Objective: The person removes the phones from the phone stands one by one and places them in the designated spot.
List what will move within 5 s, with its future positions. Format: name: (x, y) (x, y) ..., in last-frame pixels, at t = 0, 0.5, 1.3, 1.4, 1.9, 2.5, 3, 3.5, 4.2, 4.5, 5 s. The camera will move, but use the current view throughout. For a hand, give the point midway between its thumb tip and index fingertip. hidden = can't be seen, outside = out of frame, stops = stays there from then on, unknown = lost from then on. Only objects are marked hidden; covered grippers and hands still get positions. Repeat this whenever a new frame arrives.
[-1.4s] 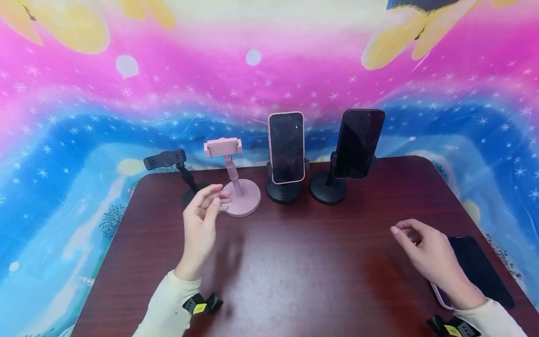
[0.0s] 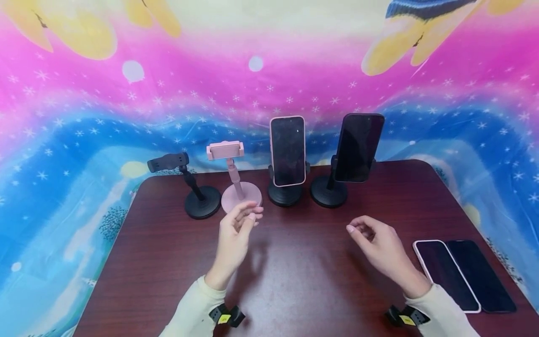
phone in pink case: (288, 152) (288, 152) (288, 152) (288, 152) (289, 151) (287, 156) (285, 166) (282, 174) (280, 182) (279, 186) (279, 194)
black phone stand with ridged base: (286, 193) (286, 193) (286, 193) (286, 193) (286, 194) (286, 201) (287, 214) (287, 222) (286, 230) (285, 233) (285, 241)
left hand: (259, 209) (262, 191) (277, 165) (278, 165) (280, 166) (276, 171) (273, 182) (269, 191) (267, 200) (267, 205) (267, 213)
right hand: (353, 228) (342, 222) (331, 212) (330, 212) (331, 212) (334, 213) stops

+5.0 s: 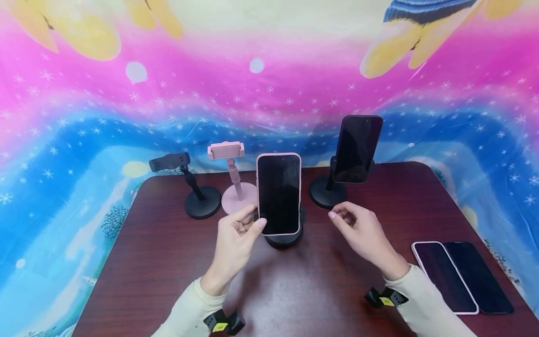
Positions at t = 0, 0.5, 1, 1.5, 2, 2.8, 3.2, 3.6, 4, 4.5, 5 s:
phone in pink case: (279, 194) (281, 200) (282, 203) (283, 203) (283, 204) (282, 205) (283, 206) (282, 207) (283, 207) (286, 204) (287, 202)
left hand: (266, 212) (269, 218) (269, 220) (269, 220) (270, 220) (271, 220) (270, 221) stops
right hand: (334, 215) (334, 215) (331, 216) (320, 219) (298, 214) (285, 209) (286, 209) (285, 211) (288, 210) (291, 205) (292, 203)

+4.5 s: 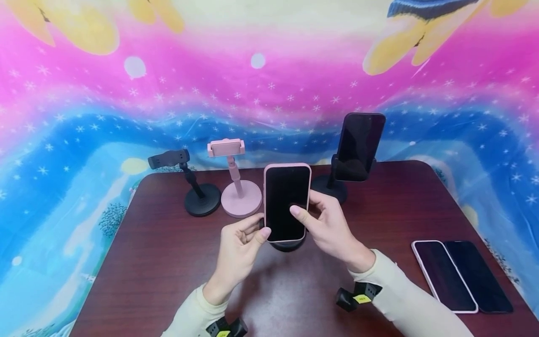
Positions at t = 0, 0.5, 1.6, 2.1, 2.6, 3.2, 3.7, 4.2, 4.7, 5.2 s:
phone in pink case: (287, 202) (287, 201) (288, 196) (291, 194) (319, 175) (361, 148) (351, 158) (347, 170) (347, 180) (349, 185)
black phone stand with ridged base: (287, 245) (287, 246) (288, 243) (288, 242) (281, 233) (284, 234) stops
left hand: (272, 223) (272, 224) (271, 225) (272, 224) (260, 234) (265, 230) (268, 232) stops
right hand: (291, 204) (292, 201) (293, 197) (297, 194) unknown

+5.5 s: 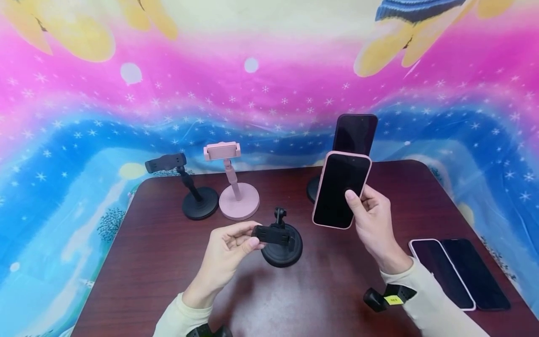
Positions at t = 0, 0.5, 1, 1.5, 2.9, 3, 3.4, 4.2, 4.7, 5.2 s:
phone in pink case: (341, 190) (344, 196) (353, 201) (371, 210) (412, 245) (413, 247) (411, 257) (411, 267) stops
black phone stand with ridged base: (278, 239) (277, 236) (279, 233) (277, 230) stops
left hand: (263, 233) (265, 233) (267, 231) (264, 229) (263, 224) stops
right hand: (348, 190) (351, 196) (360, 201) (378, 209) (420, 242) (421, 243) (418, 253) (415, 262) (420, 270) (412, 268)

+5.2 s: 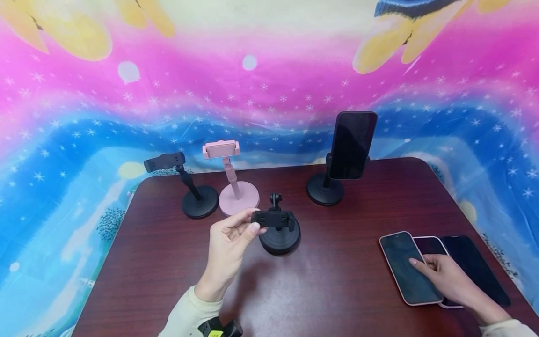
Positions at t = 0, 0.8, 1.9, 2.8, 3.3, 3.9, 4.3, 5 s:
black phone stand with ridged base: (277, 225) (274, 210) (276, 190) (278, 183) stops
left hand: (263, 218) (258, 200) (263, 175) (270, 166) stops

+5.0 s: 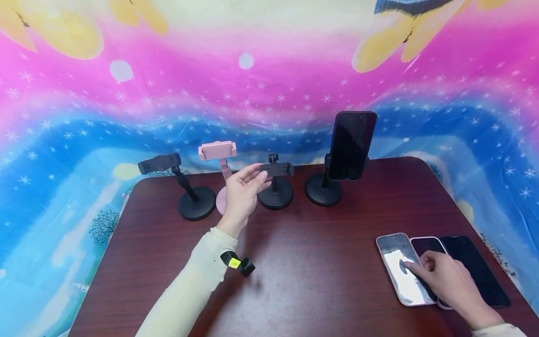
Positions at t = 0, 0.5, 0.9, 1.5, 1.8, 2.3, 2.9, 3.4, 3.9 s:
left hand: (267, 169) (268, 168) (268, 169) (267, 169) (267, 169) (268, 170) (266, 173) (266, 182) (266, 191)

